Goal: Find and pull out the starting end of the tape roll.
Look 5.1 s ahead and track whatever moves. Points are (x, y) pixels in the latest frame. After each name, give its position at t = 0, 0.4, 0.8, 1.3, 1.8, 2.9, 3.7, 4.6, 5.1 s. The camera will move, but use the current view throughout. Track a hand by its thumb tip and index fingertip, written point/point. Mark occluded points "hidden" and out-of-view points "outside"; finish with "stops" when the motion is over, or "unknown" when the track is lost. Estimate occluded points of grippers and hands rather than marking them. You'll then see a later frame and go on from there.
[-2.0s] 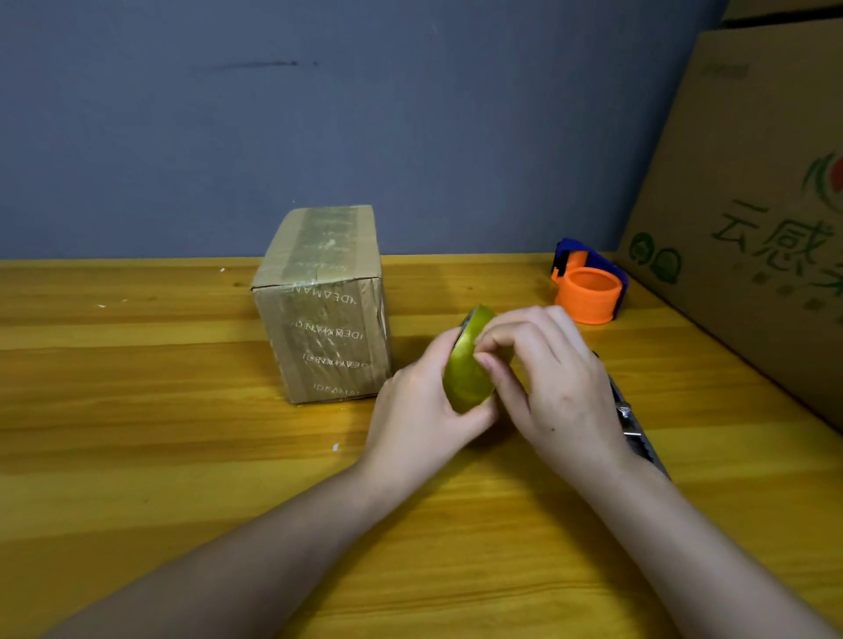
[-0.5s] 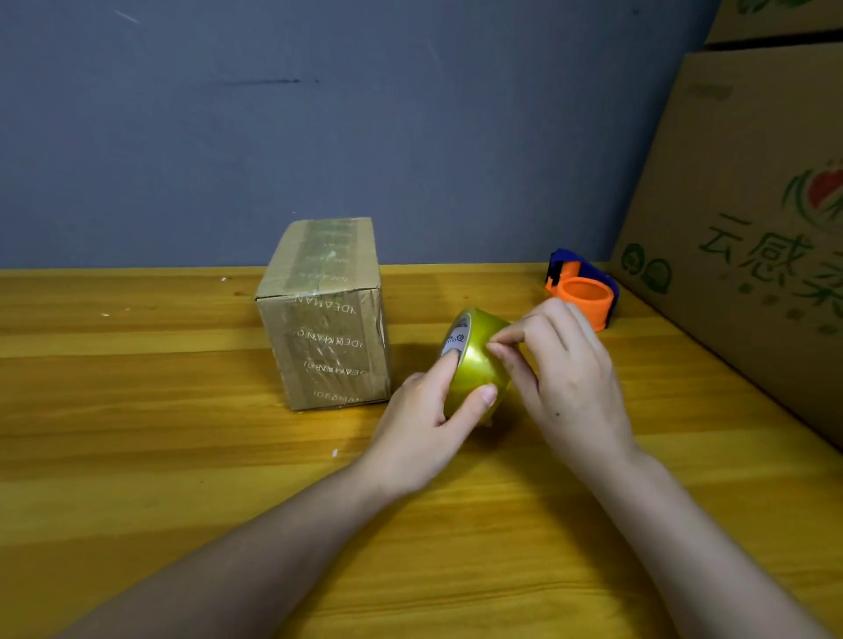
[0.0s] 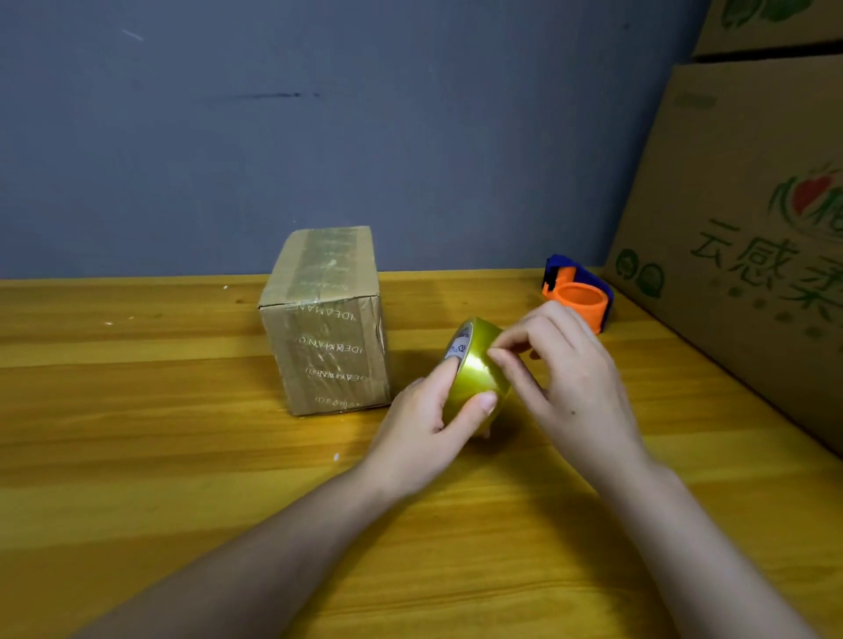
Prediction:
yellowish clear tape roll: (477, 369) (474, 372) (451, 358) (473, 375) (475, 402) (468, 436) (469, 446) (471, 463) (468, 458)
left hand: (497, 389)/(495, 374) (494, 391)/(496, 378) (480, 367)/(458, 354) (494, 388)/(485, 388) (498, 402)/(495, 393) (484, 392)/(498, 413) (479, 374)/(489, 401) (471, 276)/(472, 271) (474, 264)/(465, 272)
right hand: (493, 347)/(498, 344) (498, 338)/(504, 342) (473, 356)/(482, 365) (499, 334)/(511, 332) (498, 310)/(506, 307) (520, 253)/(530, 264) (485, 250)/(494, 251) (464, 253)/(482, 222) (503, 288)/(520, 260)

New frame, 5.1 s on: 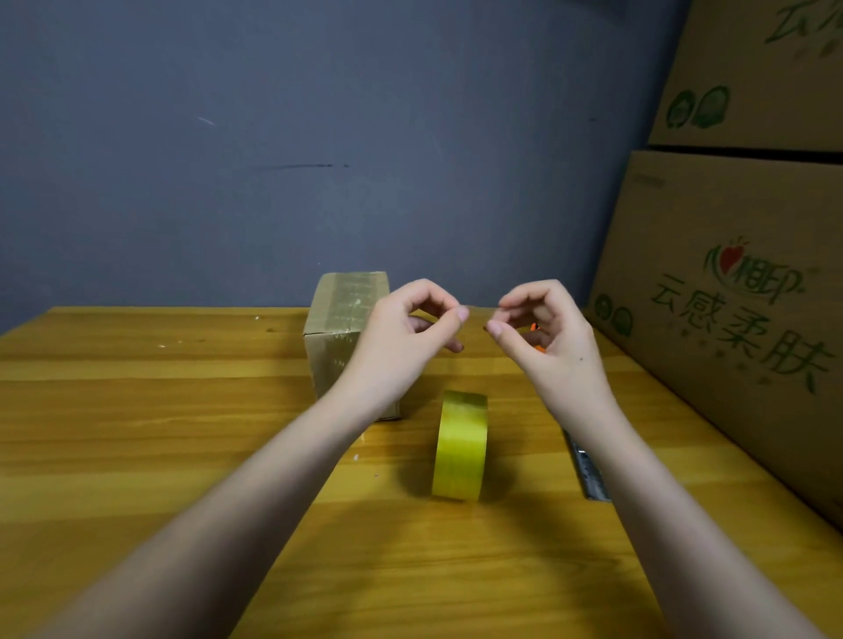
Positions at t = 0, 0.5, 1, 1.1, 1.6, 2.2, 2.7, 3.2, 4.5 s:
left hand: (466, 309)/(460, 314) (463, 301)/(459, 318) (466, 295)/(464, 319) (465, 296)/(463, 320) (463, 302)/(464, 324) (450, 285)/(430, 320) (480, 321)/(479, 320) (465, 318)/(470, 324) (465, 324)/(464, 332)
right hand: (486, 325)/(498, 306) (491, 320)/(511, 315) (490, 329)/(488, 322) (488, 325)/(486, 318) (489, 320)/(484, 316) (497, 321)/(492, 322) (489, 319)/(487, 318) (488, 318)/(485, 315) (478, 314)/(477, 317)

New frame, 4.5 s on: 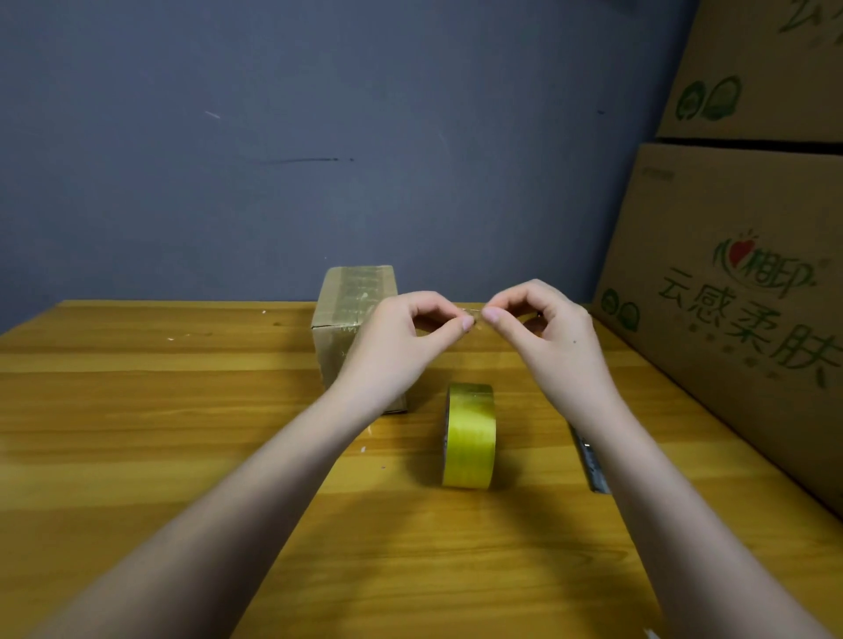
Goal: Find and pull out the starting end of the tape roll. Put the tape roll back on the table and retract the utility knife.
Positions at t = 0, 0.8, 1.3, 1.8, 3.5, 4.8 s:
yellowish clear tape roll: (469, 436) (470, 434) (469, 413) (455, 391) (438, 371) (451, 377)
left hand: (473, 316)/(472, 325) (483, 379)/(505, 413) (482, 377)/(495, 399) (469, 376)/(466, 406) (494, 396)/(472, 395) (465, 371)/(472, 403)
right hand: (485, 306)/(485, 309) (489, 298)/(488, 302) (513, 286)/(513, 291) (490, 312)/(487, 318) (473, 313)/(433, 331) (469, 327)/(447, 348)

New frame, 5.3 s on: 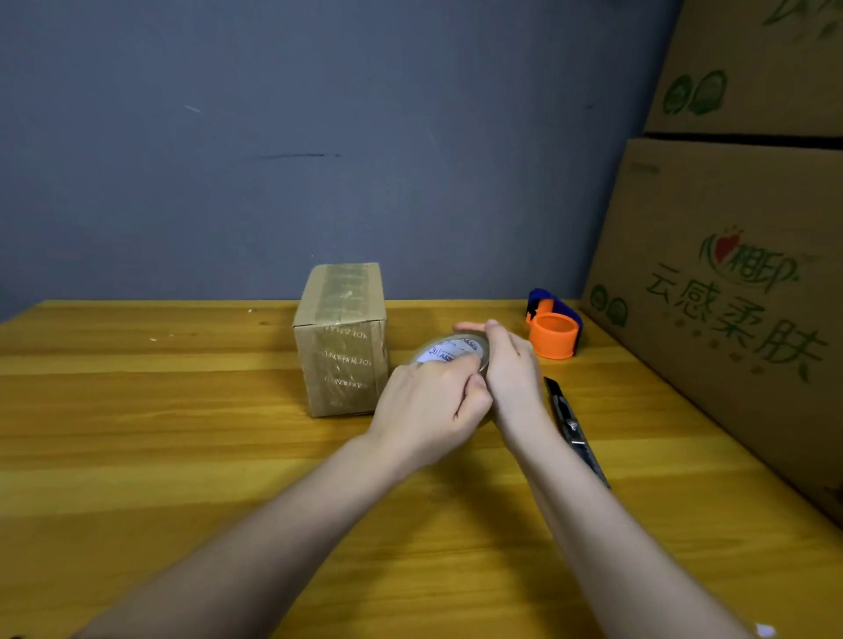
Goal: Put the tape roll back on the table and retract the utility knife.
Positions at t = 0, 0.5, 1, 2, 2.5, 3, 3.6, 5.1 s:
yellowish clear tape roll: (452, 360) (485, 326) (487, 329) (493, 336) stops
black and silver utility knife: (572, 430) (572, 430) (572, 430) (572, 430) (579, 449) (541, 402) (461, 368) (446, 373)
left hand: (477, 378)/(470, 383) (514, 355)/(505, 322) (499, 346)/(497, 331) (544, 406)/(540, 396) (581, 400)/(587, 410) (523, 374)/(528, 372) (463, 399)/(470, 403) (460, 416)/(480, 397)
right hand: (488, 322)/(443, 329) (502, 321)/(516, 307) (507, 317)/(519, 329) (571, 381)/(566, 391) (567, 414)/(565, 419) (526, 386)/(522, 380) (462, 345)/(451, 351) (431, 394)/(425, 362)

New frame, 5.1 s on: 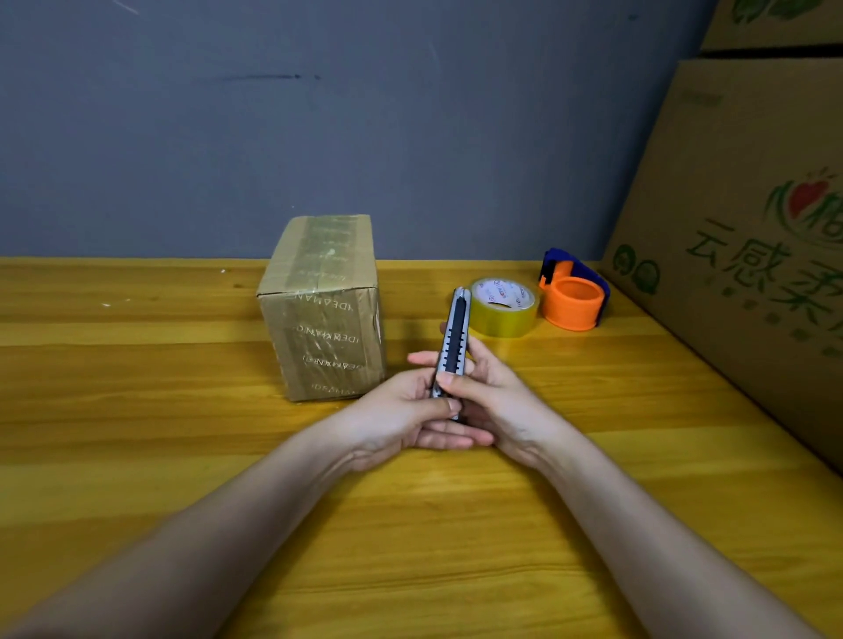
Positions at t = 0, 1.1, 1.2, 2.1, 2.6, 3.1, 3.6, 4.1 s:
black and silver utility knife: (452, 353) (455, 334) (459, 334) (450, 320) (448, 326) (449, 330) (445, 336) hidden
left hand: (468, 406)/(493, 383) (465, 388)/(462, 369) (470, 395)/(463, 365) (461, 355)/(447, 342) (449, 347)/(437, 338) (448, 348)/(435, 338) (443, 270)/(450, 287) (341, 260)/(308, 241)
right hand: (433, 378)/(426, 338) (451, 355)/(454, 322) (454, 356)/(461, 322) (448, 336)/(451, 331) (449, 323)/(445, 333) (464, 328)/(462, 341) (473, 318)/(463, 331) (375, 263)/(381, 268)

